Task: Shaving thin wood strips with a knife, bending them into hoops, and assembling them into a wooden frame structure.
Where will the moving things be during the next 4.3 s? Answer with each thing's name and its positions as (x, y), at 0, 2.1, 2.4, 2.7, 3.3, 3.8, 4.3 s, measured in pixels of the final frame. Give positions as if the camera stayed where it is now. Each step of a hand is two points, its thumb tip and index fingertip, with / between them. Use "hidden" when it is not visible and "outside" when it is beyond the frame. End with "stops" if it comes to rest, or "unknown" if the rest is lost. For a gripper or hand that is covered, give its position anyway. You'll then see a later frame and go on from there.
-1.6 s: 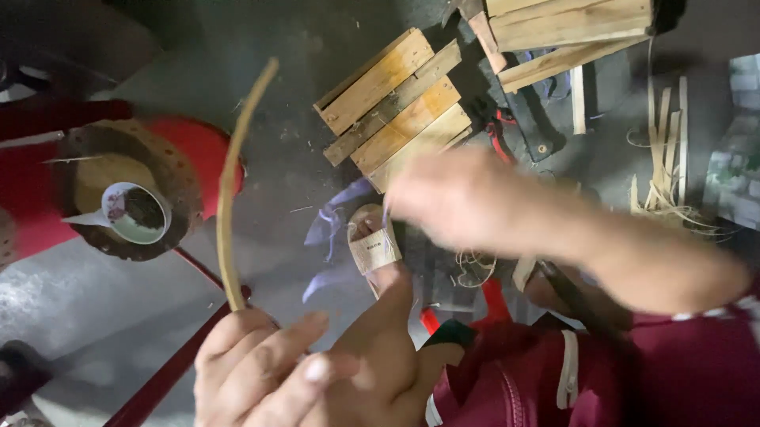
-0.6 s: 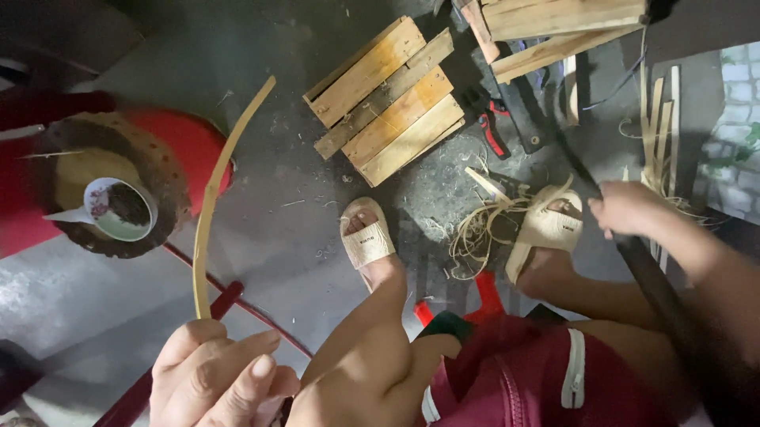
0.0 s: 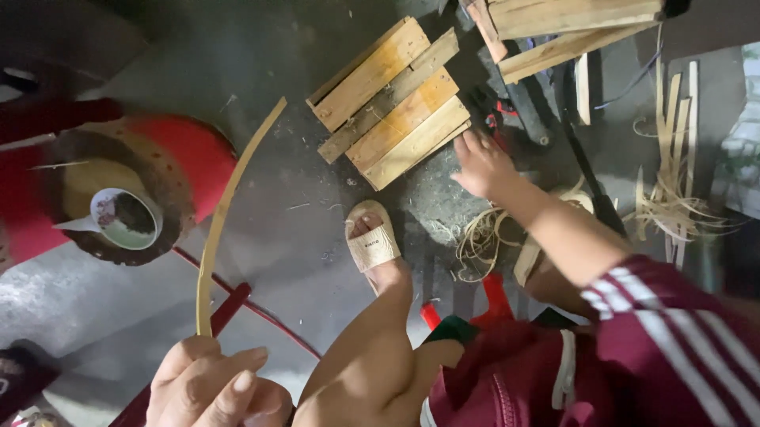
thin flexible bamboo strip: (217, 222) hidden (236, 275) (346, 243) (393, 245) (392, 232) (402, 241)
right hand: (450, 180)/(459, 140) (506, 187)/(536, 171) (433, 222)/(438, 223) (530, 96)/(481, 111) (407, 222)/(439, 235) (399, 224)/(409, 235) (401, 249)/(393, 235)

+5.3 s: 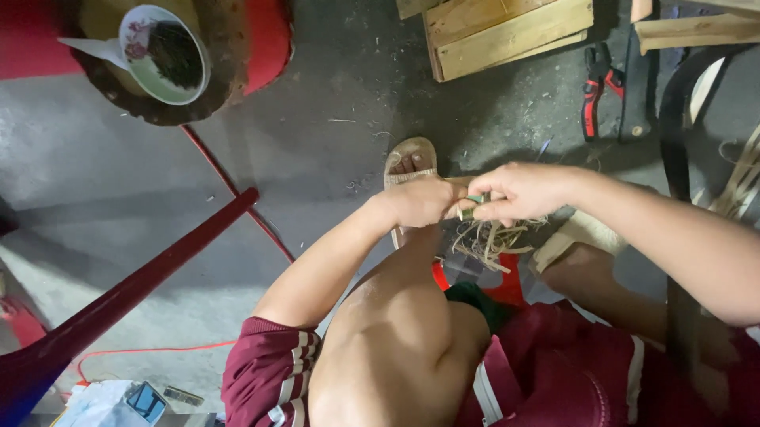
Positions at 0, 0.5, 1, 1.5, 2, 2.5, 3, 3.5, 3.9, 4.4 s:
thin flexible bamboo strip: (470, 197) (468, 197) (472, 196) (473, 186) (482, 175) (479, 164) (473, 155) stops
purple plastic string: (543, 149) (543, 149) (543, 149) (543, 149) (543, 149) (504, 213) (670, 224) (613, 255) (580, 199) (560, 179)
left hand: (461, 212)/(453, 211) (463, 219)/(459, 217) (480, 234)/(456, 236) (469, 208)/(455, 217) (462, 202)/(439, 212) (448, 187)/(429, 206) (440, 183)/(432, 203) (436, 182)/(419, 201) (437, 186)/(425, 205) (440, 188)/(434, 204)
right hand: (473, 209)/(480, 216) (478, 222)/(487, 226) (477, 236)/(479, 234) (475, 207)/(471, 208) (526, 125)/(519, 126) (501, 206)/(497, 211) (647, 176)/(633, 173) (649, 238)/(633, 237) (685, 195)/(674, 209) outside

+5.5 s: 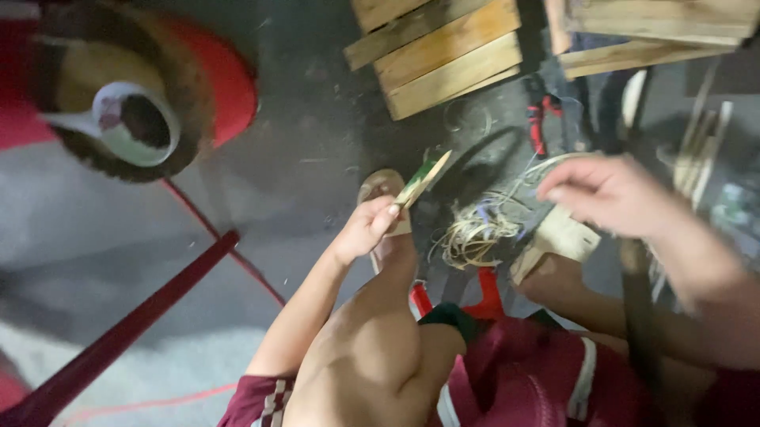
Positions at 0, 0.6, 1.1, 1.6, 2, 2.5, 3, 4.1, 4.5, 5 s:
purple plastic string: (528, 196) (412, 169) (404, 179) (417, 185) (422, 182) (448, 220) (395, 172) (406, 166) (395, 174) (401, 192)
left hand: (398, 207)/(400, 225) (396, 196)/(401, 215) (399, 201)/(401, 216) (408, 209)/(401, 195) (406, 197)/(406, 203) (412, 198)/(399, 213) (420, 216)/(399, 229) (403, 213)/(394, 225) (396, 207)/(389, 222) (395, 204)/(391, 219)
right hand: (556, 197)/(537, 193) (420, 193)/(417, 192) (404, 202)/(402, 196) (411, 193)/(409, 202) (412, 182)/(415, 195) (508, 258)/(484, 252) (342, 83)/(354, 92) (448, 133)/(450, 143) (399, 183)/(418, 140) (373, 181)/(373, 179)

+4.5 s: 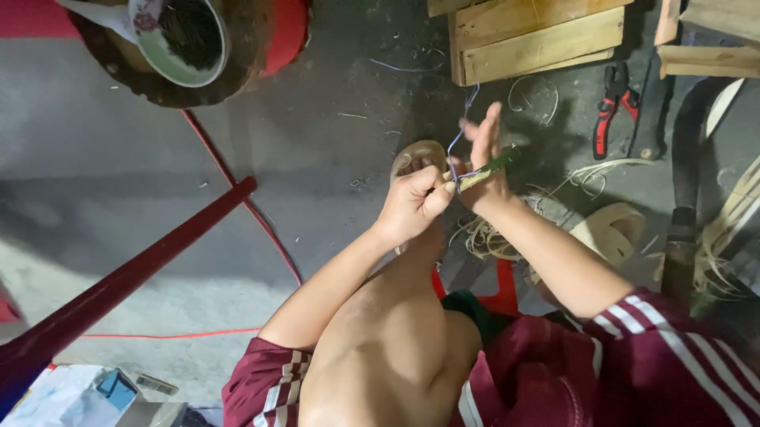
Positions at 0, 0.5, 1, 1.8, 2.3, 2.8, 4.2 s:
thin flexible bamboo strip: (482, 170) (484, 165) (490, 173) (488, 176) (498, 177) (496, 175) (490, 192)
purple plastic string: (455, 148) (451, 168) (463, 226) (466, 161) (478, 162) (456, 145) (484, 194)
left hand: (451, 185)/(438, 200) (450, 182)/(440, 197) (470, 194)/(455, 197) (468, 194)/(456, 194) (476, 194)/(469, 196) (468, 189)/(459, 194) (472, 196)/(459, 193)
right hand: (454, 159)/(490, 114) (418, 151)/(418, 149) (468, 241)/(461, 237) (470, 149)/(470, 157) (479, 140)/(482, 144) unknown

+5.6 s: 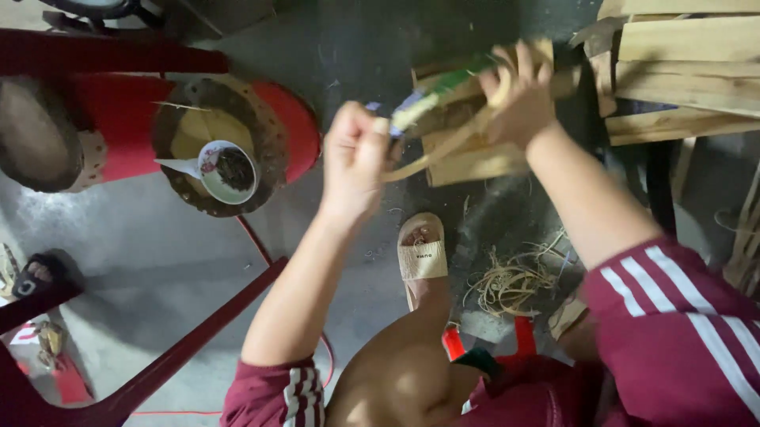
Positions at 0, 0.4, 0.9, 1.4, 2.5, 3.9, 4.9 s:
thin flexible bamboo strip: (442, 116) (500, 161) (495, 161) (502, 158) (501, 183) (493, 197) (510, 140)
purple plastic string: (389, 125) (452, 159) (457, 168) (469, 172) (499, 190) (506, 217) (485, 152)
left hand: (384, 122)/(373, 142) (463, 171)/(454, 181) (460, 171)/(453, 182) (464, 171)/(461, 179) (495, 190)/(488, 200) (501, 225)/(483, 223) (474, 154)/(475, 163)
right hand: (474, 116)/(480, 79) (561, 152)/(561, 145) (474, 166)/(457, 137) (461, 193)/(463, 198) (499, 165)/(510, 172) (464, 152)/(466, 155) (466, 174)/(462, 152)

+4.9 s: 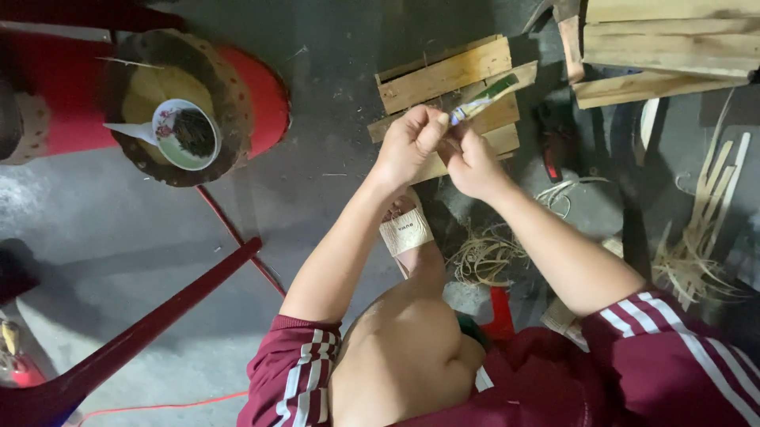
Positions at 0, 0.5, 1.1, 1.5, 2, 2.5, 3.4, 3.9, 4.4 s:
thin flexible bamboo strip: (481, 102) (495, 121) (488, 148) (495, 148) (493, 117) (499, 116) (503, 138) (501, 135) (498, 115)
purple plastic string: (457, 116) (487, 135) (483, 155) (485, 155) (478, 137) (483, 136) (488, 159) (488, 155) (479, 135)
left hand: (446, 117)/(448, 128) (475, 137)/(469, 143) (475, 158)/(470, 147) (478, 158)/(479, 151) (468, 141)/(466, 144) (471, 136)/(471, 136) (479, 165)/(467, 168) (482, 162)/(485, 152) (468, 142)/(462, 151)
right hand: (439, 141)/(434, 118) (480, 145)/(479, 159) (471, 131)/(477, 140) (480, 134)/(478, 141) (483, 162)/(485, 163) (481, 223)/(479, 222) (433, 69)/(435, 92) (430, 72)/(438, 94) unknown

